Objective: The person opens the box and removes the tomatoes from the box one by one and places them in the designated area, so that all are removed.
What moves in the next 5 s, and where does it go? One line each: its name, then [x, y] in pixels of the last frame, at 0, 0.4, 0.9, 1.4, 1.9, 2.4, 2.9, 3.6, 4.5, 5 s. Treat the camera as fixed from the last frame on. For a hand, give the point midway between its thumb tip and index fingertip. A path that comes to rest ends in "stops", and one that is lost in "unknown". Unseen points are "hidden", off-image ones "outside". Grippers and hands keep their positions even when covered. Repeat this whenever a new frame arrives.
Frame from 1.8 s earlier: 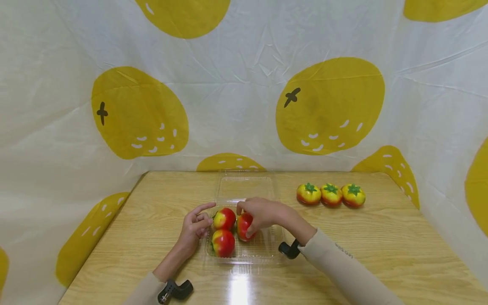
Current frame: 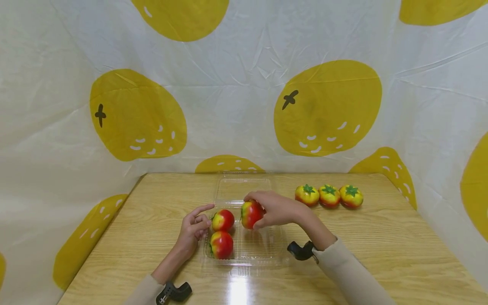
red and yellow tomato: [252, 214] [257, 209] [268, 203] [282, 197] [295, 190] [308, 185] [324, 180] [338, 180] [332, 189] [321, 201]
right hand: [254, 217] [260, 210] [272, 203] [287, 199] [302, 192] [314, 185] [331, 180] [344, 180] [338, 189] [329, 200]

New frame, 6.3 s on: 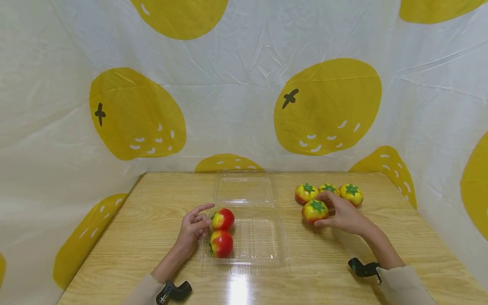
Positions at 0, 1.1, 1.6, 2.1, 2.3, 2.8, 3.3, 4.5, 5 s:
right hand: [322, 212] [322, 215] [321, 214] [321, 213] [321, 213] [323, 209] [322, 200] [262, 192] [238, 202]

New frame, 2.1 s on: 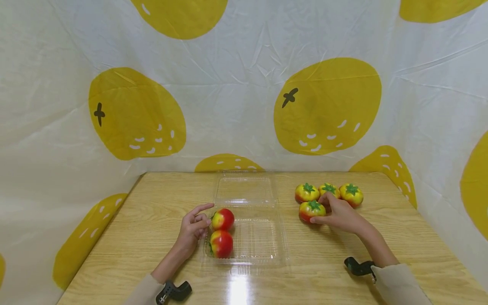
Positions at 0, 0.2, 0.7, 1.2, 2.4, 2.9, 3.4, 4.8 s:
right hand: [321, 213] [321, 213] [323, 209] [322, 200] [262, 192] [238, 202] [228, 212] [226, 221]

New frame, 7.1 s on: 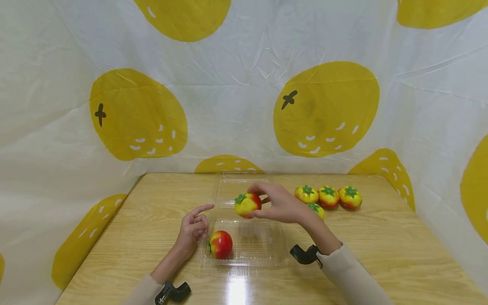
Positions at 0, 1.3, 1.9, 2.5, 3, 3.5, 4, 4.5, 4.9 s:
red and yellow tomato: [248, 205] [282, 199] [299, 195] [319, 192] [334, 195] [340, 201] [340, 207] [339, 211] [339, 213]
right hand: [254, 206] [290, 201] [308, 197] [325, 192] [342, 195] [349, 202] [350, 208] [349, 210] [348, 212]

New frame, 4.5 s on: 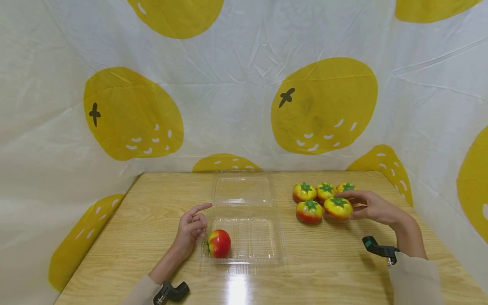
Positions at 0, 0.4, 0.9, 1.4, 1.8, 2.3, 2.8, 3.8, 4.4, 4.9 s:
right hand: [347, 208] [347, 210] [346, 213] [346, 213] [347, 213] [349, 212] [348, 211] [351, 204] [341, 196] [330, 191]

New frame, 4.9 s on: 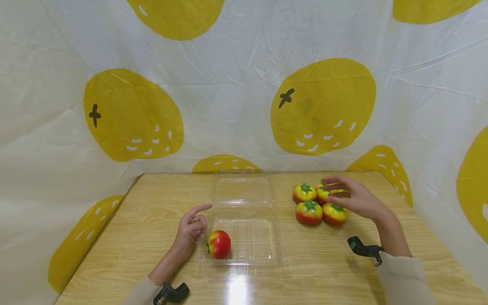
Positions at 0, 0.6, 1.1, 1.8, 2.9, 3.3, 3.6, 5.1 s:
right hand: [329, 191] [306, 192] [287, 195] [261, 203] [229, 225] [224, 234] [220, 243] [218, 247]

